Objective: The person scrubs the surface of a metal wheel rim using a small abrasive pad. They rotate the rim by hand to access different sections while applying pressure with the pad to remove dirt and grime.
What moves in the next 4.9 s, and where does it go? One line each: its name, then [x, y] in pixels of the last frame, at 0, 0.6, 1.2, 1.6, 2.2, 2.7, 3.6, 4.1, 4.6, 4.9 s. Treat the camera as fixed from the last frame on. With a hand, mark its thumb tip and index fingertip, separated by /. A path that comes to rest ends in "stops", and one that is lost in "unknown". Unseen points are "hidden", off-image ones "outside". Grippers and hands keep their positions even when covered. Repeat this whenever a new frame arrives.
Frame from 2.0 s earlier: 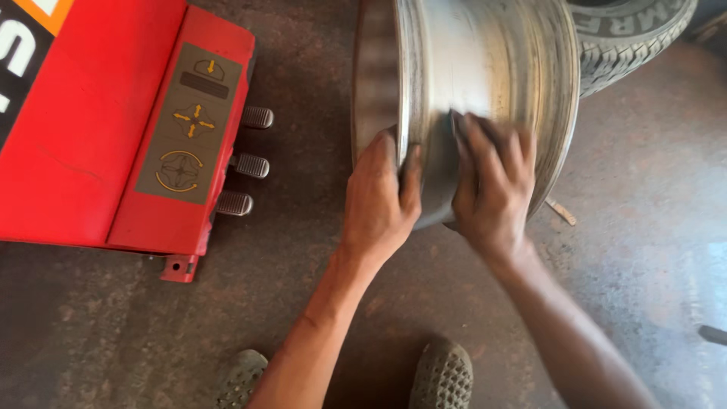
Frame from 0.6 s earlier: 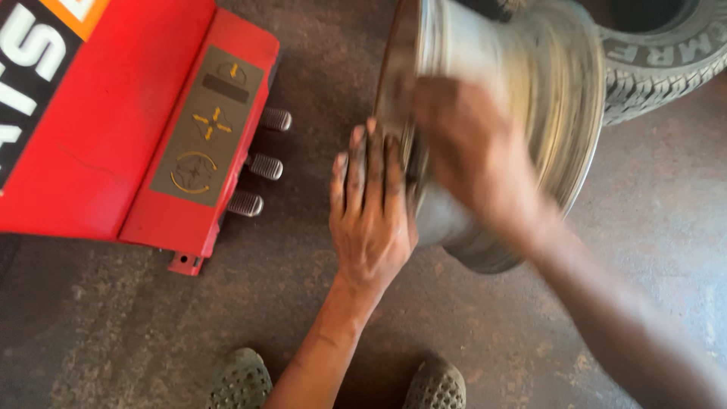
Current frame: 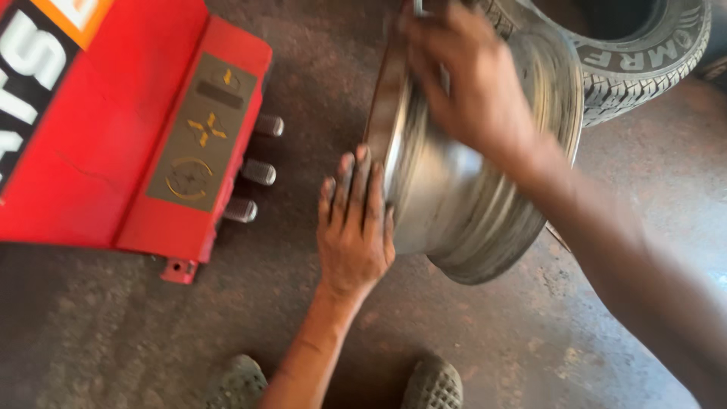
silver metal wheel rim: [475, 142] [484, 152] [476, 141] [481, 141] [479, 145] [477, 145] [477, 153] [473, 148] [477, 154] [473, 157]
small abrasive sandpaper pad: [407, 25] [411, 34] [409, 33] [403, 39] [406, 8] [393, 95] [397, 48] [389, 67] [408, 8] [399, 11]
left hand: [387, 206]/[374, 165] [383, 193]/[388, 144] [386, 171]/[391, 117] [390, 168]/[390, 117] [381, 183]/[380, 135] [391, 171]/[370, 126] [394, 156]/[377, 105] [390, 159]/[372, 114] [389, 171]/[372, 124] [392, 164]/[375, 119]
right hand: [418, 65]/[404, 57] [424, 85]/[406, 62] [423, 70]/[414, 64] [422, 71]/[413, 51] [420, 52]/[412, 43] [415, 113]/[405, 89] [443, 50]/[412, 30] [453, 82]/[400, 54] [449, 74]/[404, 41] [435, 85]/[395, 45]

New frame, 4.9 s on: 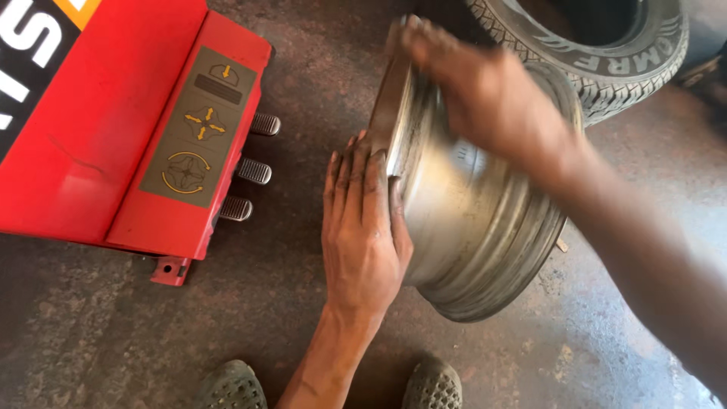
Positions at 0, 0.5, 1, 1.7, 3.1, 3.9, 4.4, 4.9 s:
silver metal wheel rim: [475, 176] [483, 187] [474, 197] [482, 217] [495, 223] [472, 240] [456, 255] [468, 236]
small abrasive sandpaper pad: [400, 34] [385, 120] [399, 49] [384, 127] [485, 65] [434, 94] [426, 128] [483, 85]
left hand: [394, 182]/[377, 139] [396, 180]/[374, 145] [395, 182]/[375, 145] [404, 187]/[389, 189] [406, 176]/[407, 134] [386, 194]/[383, 156] [367, 200]/[360, 173] [377, 186]/[365, 172]
right hand: [435, 104]/[397, 67] [441, 94]/[401, 67] [439, 84]/[400, 67] [444, 159]/[396, 127] [520, 94]/[492, 57] [515, 103]/[481, 61] [473, 163]/[438, 136] [496, 117]/[477, 81]

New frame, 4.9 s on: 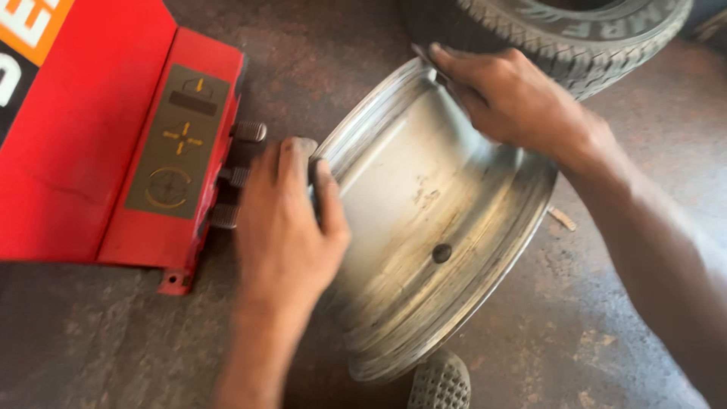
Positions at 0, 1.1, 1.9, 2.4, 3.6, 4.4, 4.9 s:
silver metal wheel rim: [423, 210] [450, 153] [447, 171] [444, 182] [439, 210] [434, 220] [421, 224]
small abrasive sandpaper pad: [425, 55] [343, 126] [398, 23] [368, 66] [364, 89] [352, 124] [372, 69]
left hand: [323, 168]/[312, 154] [353, 172]/[341, 138] [348, 194]/[335, 169] [343, 191]/[330, 165] [346, 195]/[333, 170] [338, 201]/[324, 180] [335, 199]/[319, 178]
right hand: [443, 86]/[418, 51] [400, 126]/[358, 100] [411, 108]/[397, 29] [426, 105]/[397, 28] [412, 136]/[370, 82] [409, 147]/[368, 82] [395, 110]/[357, 68]

